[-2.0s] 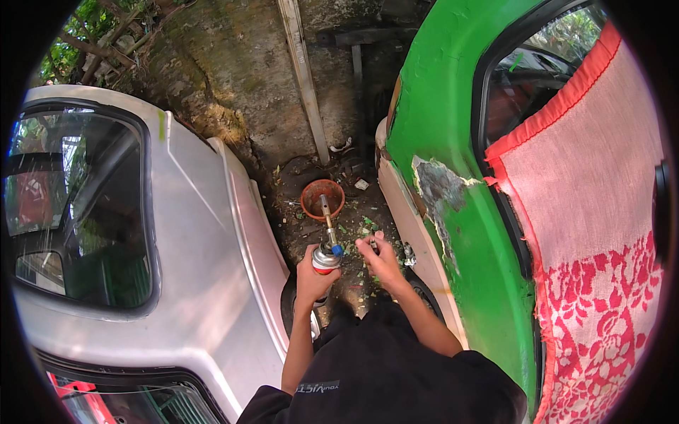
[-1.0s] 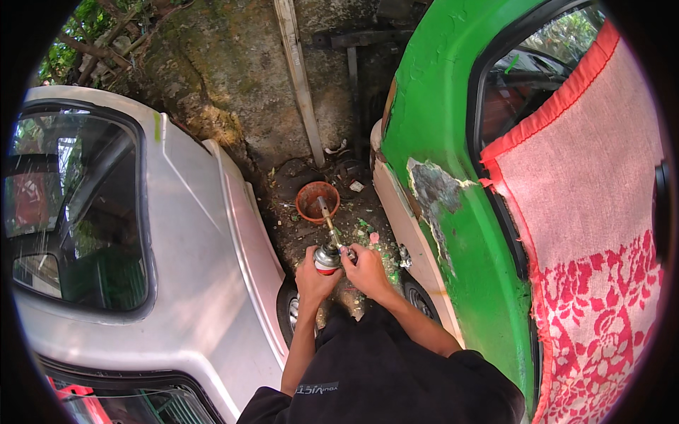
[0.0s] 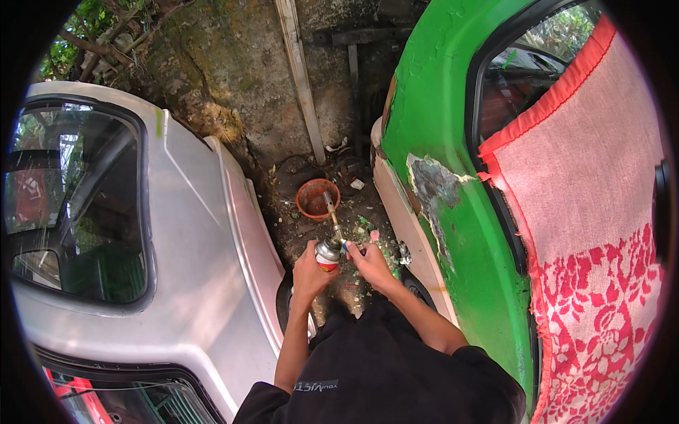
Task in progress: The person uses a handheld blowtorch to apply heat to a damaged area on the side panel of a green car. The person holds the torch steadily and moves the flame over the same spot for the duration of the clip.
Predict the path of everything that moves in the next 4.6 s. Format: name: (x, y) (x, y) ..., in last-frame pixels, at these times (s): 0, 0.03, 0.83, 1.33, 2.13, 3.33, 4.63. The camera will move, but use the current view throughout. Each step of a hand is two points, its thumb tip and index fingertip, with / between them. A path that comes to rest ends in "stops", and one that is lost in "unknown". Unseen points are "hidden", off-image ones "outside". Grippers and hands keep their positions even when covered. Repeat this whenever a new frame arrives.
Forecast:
gas canister blowtorch: (328, 253) (328, 254) (315, 272) (312, 274) (317, 276) (316, 253) (316, 250)
dark blue lighter: (362, 249) (362, 250) (356, 222) (352, 218) (349, 227) (344, 246) (347, 246)
left hand: (336, 266)/(319, 243) (336, 267)/(319, 243) (330, 286)/(317, 261) (327, 289)/(316, 262) (327, 292)/(321, 266) (325, 266)/(306, 243) (324, 264)/(305, 241)
right hand: (346, 242)/(349, 258) (346, 243)/(350, 259) (357, 212)/(356, 228) (353, 209)/(350, 224) (351, 217)/(345, 228) (333, 243)/(344, 249) (334, 243)/(347, 248)

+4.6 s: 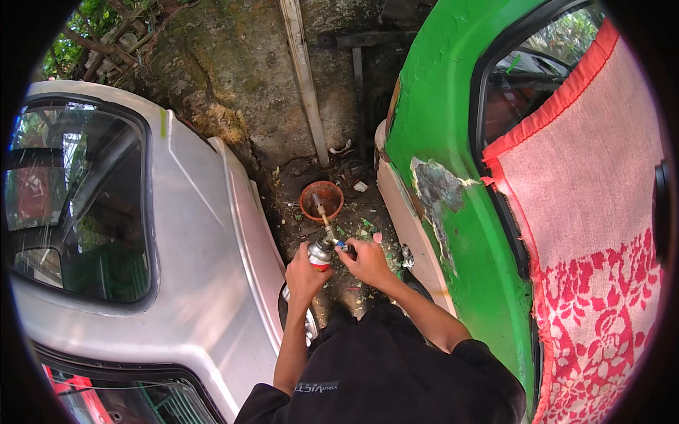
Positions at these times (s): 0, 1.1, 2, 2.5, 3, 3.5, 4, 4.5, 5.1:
gas canister blowtorch: (320, 254) (318, 280) stops
dark blue lighter: (351, 251) (351, 223) (355, 231) (350, 229) (354, 231) (352, 229) (346, 225) (350, 228) (353, 229)
left hand: (328, 268)/(309, 245) (332, 294)/(318, 267) stops
right hand: (339, 248)/(351, 253) (353, 211)/(348, 226) (356, 219)/(352, 234) (352, 217)/(345, 229) (355, 219)/(348, 230) (354, 216)/(348, 230) (350, 211)/(344, 225) (353, 216)/(344, 225) (356, 217)/(354, 224)

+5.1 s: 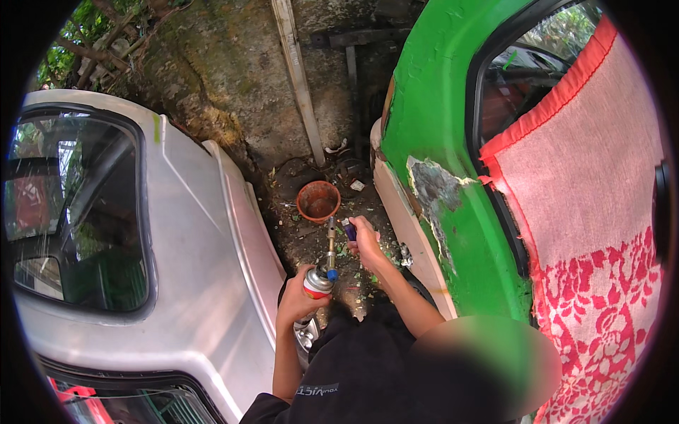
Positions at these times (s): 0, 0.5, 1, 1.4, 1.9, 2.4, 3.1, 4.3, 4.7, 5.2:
gas canister blowtorch: (317, 282) (315, 283) (317, 283) (317, 282) (316, 278) (301, 256) (325, 272) (322, 280) stops
dark blue lighter: (350, 230) (350, 228) (348, 225) (347, 225) (365, 231) (380, 259) (361, 217) (360, 228) (353, 222) (350, 226)
left hand: (330, 298)/(319, 272) (329, 298)/(320, 274) (329, 299)/(318, 273) (330, 298)/(319, 271) (329, 291)/(315, 267) (302, 266)/(296, 244) (340, 287)/(331, 260) (336, 297)/(327, 268) stops
right hand: (352, 218)/(350, 225) (353, 216)/(354, 220) (353, 213)/(353, 217) (351, 212)/(352, 217) (371, 215)/(365, 223) (384, 244)/(380, 251) (364, 203)/(355, 216) (362, 213)/(360, 222) (355, 208)/(353, 213) (352, 215)/(355, 217)

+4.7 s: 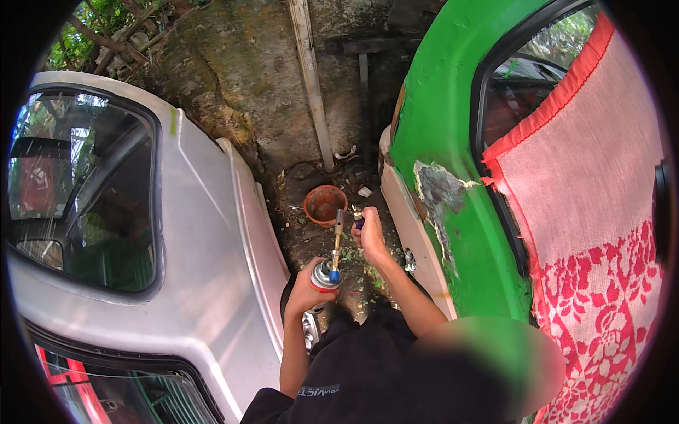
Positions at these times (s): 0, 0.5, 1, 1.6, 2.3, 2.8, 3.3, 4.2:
gas canister blowtorch: (325, 277) (324, 277) (322, 259) (324, 251) (326, 247) (330, 248) (331, 252) (331, 255)
dark blue lighter: (360, 222) (357, 226) (372, 241) (365, 250) (366, 241) (367, 251) stops
left hand: (339, 293)/(330, 265) (336, 294)/(329, 267) (333, 274)/(319, 251) (329, 267)/(312, 242) (332, 261)/(316, 236) (330, 270)/(320, 234) (333, 276)/(321, 239) (332, 278)/(320, 242)
right hand: (362, 208)/(360, 213) (359, 215)/(362, 218) (353, 236)/(354, 244) (348, 244)/(349, 260) (349, 240)/(351, 251) (359, 235)/(358, 250) (357, 245)/(365, 251) (356, 248)/(360, 252)

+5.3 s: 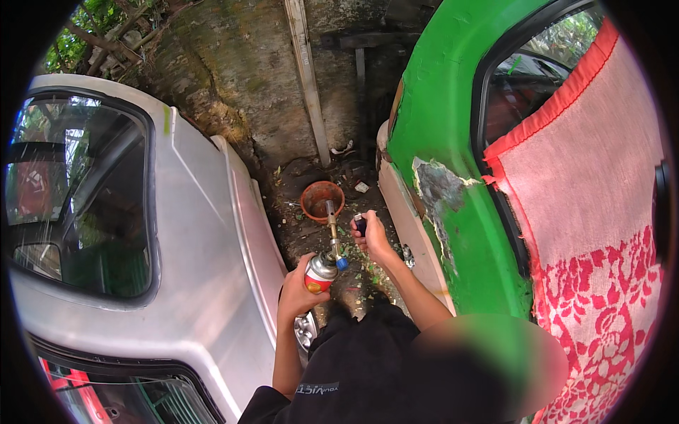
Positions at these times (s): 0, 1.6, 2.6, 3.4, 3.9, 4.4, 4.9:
dark blue lighter: (361, 225) (352, 227) (352, 228) (352, 228) (350, 228) (347, 220) (354, 224)
left hand: (329, 293)/(316, 257) (328, 305)/(323, 270) (326, 303)/(321, 272) (328, 298)/(321, 272) (323, 287)/(315, 265) stops
right hand: (364, 211)/(356, 228) (357, 214)/(357, 220) (358, 216)/(356, 220) (357, 217)/(358, 220) (355, 217)/(356, 220) (352, 208)/(353, 211) (355, 209)/(357, 215)

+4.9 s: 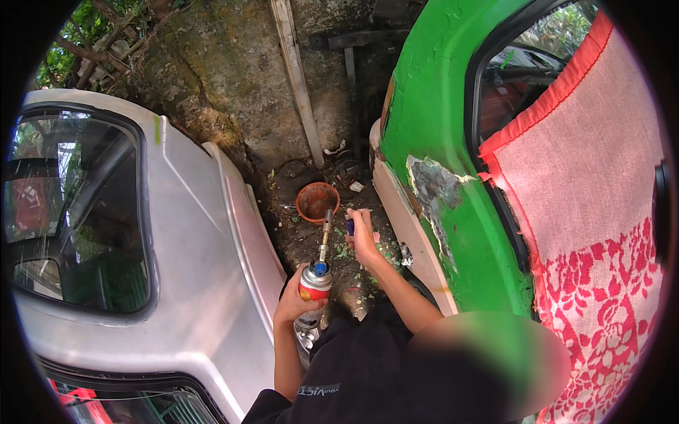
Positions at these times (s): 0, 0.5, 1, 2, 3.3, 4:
gas canister blowtorch: (315, 283) (316, 285) (318, 284) (317, 284) (315, 282) (351, 257)
dark blue lighter: (350, 226) (347, 225) (347, 224) (347, 221) (360, 230) (406, 279)
left hand: (327, 303)/(317, 270) (328, 306)/(320, 273) (329, 306)/(321, 274) (329, 305)/(321, 273) (329, 302)/(320, 270) (358, 274)/(356, 251)
right hand: (351, 211)/(353, 216) (351, 212)/(355, 215) (349, 212)/(357, 215) (351, 208)/(355, 211) (365, 215)/(364, 222) (408, 274)/(410, 269)

